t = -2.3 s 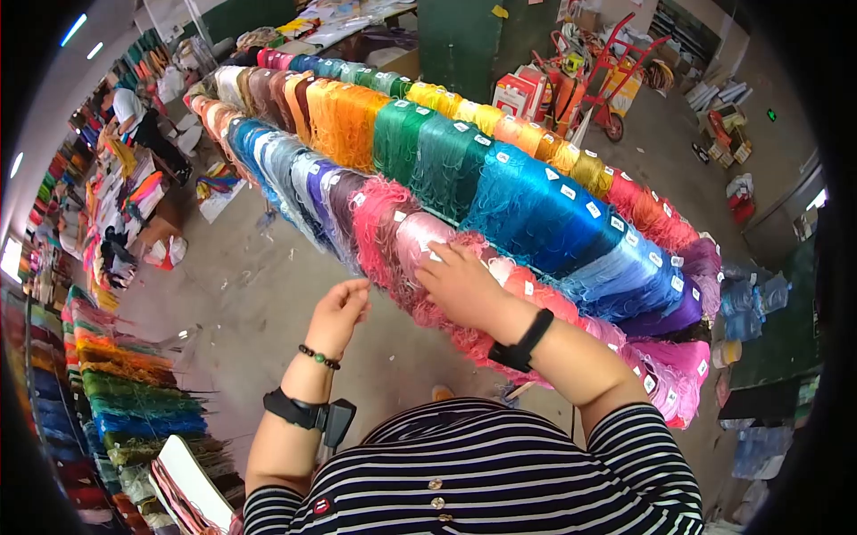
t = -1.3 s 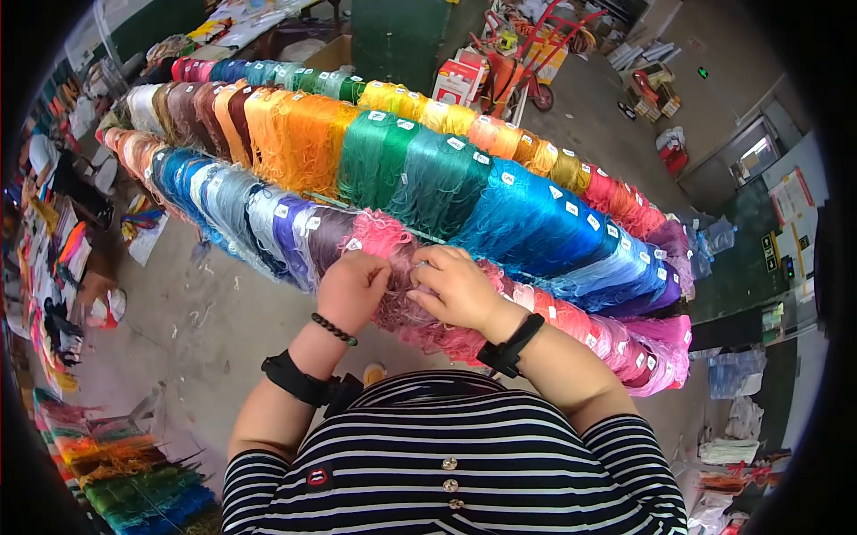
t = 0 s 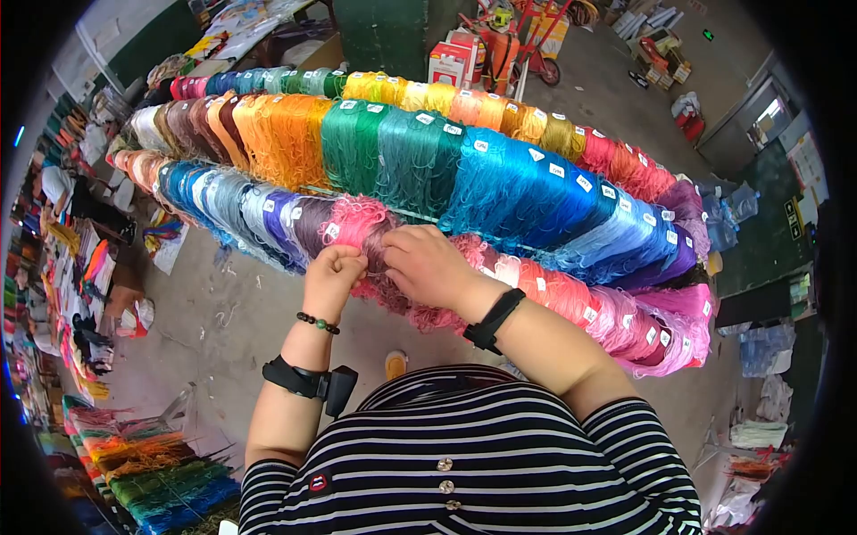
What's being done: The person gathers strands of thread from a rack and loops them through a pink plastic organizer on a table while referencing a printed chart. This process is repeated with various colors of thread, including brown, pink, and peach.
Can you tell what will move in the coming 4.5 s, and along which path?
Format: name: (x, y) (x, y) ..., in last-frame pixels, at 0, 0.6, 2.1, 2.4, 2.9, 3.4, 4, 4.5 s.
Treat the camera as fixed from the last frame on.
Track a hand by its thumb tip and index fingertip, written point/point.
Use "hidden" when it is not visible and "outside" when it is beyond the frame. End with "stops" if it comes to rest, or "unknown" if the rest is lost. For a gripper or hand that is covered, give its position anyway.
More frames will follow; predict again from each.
bunch of dusty pink thread strands: hidden hidden (361, 265) (377, 273) (367, 259) (146, 320) (339, 282) (361, 264)
left hand: (360, 257)/(358, 254) (361, 255)/(361, 256) (349, 255)/(351, 253) (358, 268)/(368, 264) (361, 261)/(367, 261) (113, 340)/(117, 325) (353, 272)/(356, 272) (366, 256)/(360, 257)

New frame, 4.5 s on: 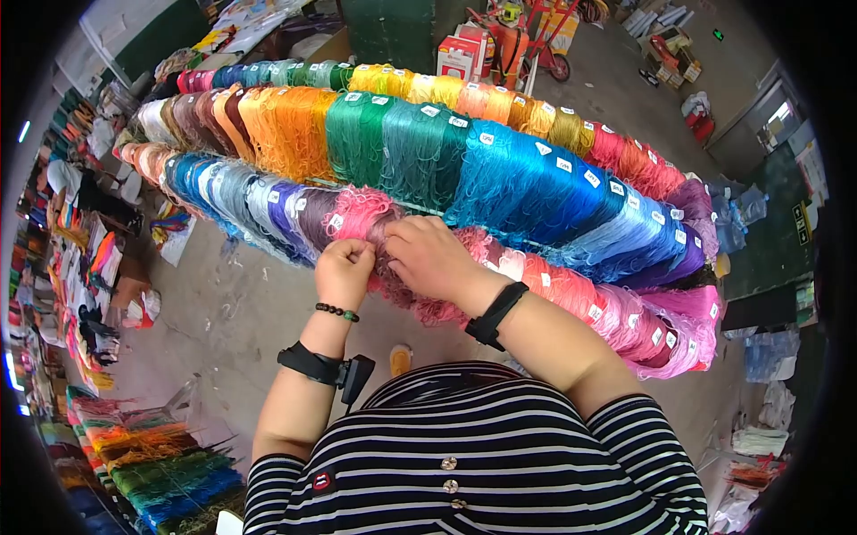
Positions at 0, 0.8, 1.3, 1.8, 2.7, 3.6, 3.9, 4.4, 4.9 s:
bunch of dusty pink thread strands: (364, 257) (358, 255) (358, 263) (363, 264) (369, 272) (371, 271) (372, 271) (363, 267) (149, 348)
left hand: (369, 248)/(363, 249) (359, 248)/(360, 249) (354, 249)/(359, 250) (353, 248)/(358, 252) (366, 265)/(372, 266) (373, 264)/(378, 263) (370, 264)/(376, 262) (359, 257)/(366, 260) (126, 357)/(126, 357)
right hand: (396, 265)/(393, 248) (397, 265)/(392, 249) (396, 263)/(395, 251) (397, 262)/(394, 250) (388, 257)/(385, 253) (384, 248)/(389, 249) stops

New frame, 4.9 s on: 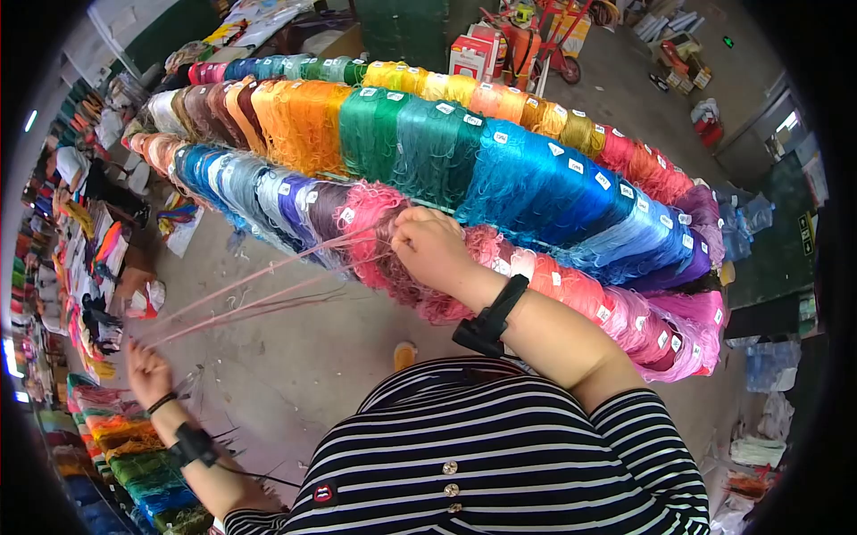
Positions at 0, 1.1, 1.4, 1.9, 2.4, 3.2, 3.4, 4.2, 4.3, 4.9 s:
bunch of dusty pink thread strands: (154, 337) (373, 252) (366, 258) (370, 287) (366, 287) (364, 279) (341, 291) (316, 295) (252, 301) (207, 339)
left hand: (130, 346)/(129, 345) (371, 245)/(369, 245) (364, 242)/(369, 245) (363, 295)/(372, 282) (359, 280)/(366, 270) (359, 265)/(371, 270) (325, 283)/(336, 283) (296, 291)/(304, 291) (223, 299)/(226, 300) (204, 328)/(211, 321)
right hand: (397, 243)/(402, 243) (392, 264)/(404, 260) stops

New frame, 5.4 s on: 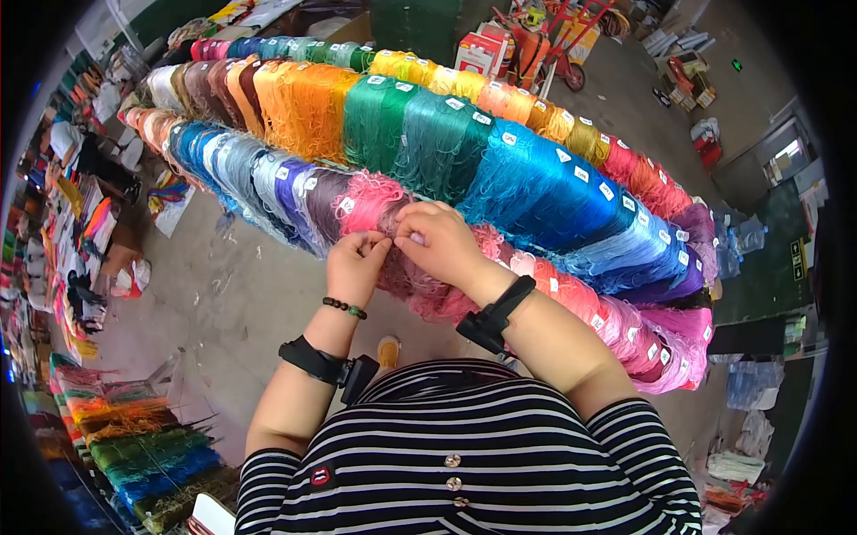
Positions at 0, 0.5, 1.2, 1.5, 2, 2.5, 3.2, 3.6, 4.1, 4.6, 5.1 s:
bunch of dusty pink thread strands: (382, 249) (373, 252) (375, 245) (382, 240) (333, 261) (147, 397) outside outside outside outside outside
left hand: (384, 244)/(381, 240) (376, 242)/(376, 242) (380, 235)/(380, 234) (384, 226)/(387, 229) (313, 256)/(318, 247) (124, 415)/(119, 398) outside outside outside outside outside

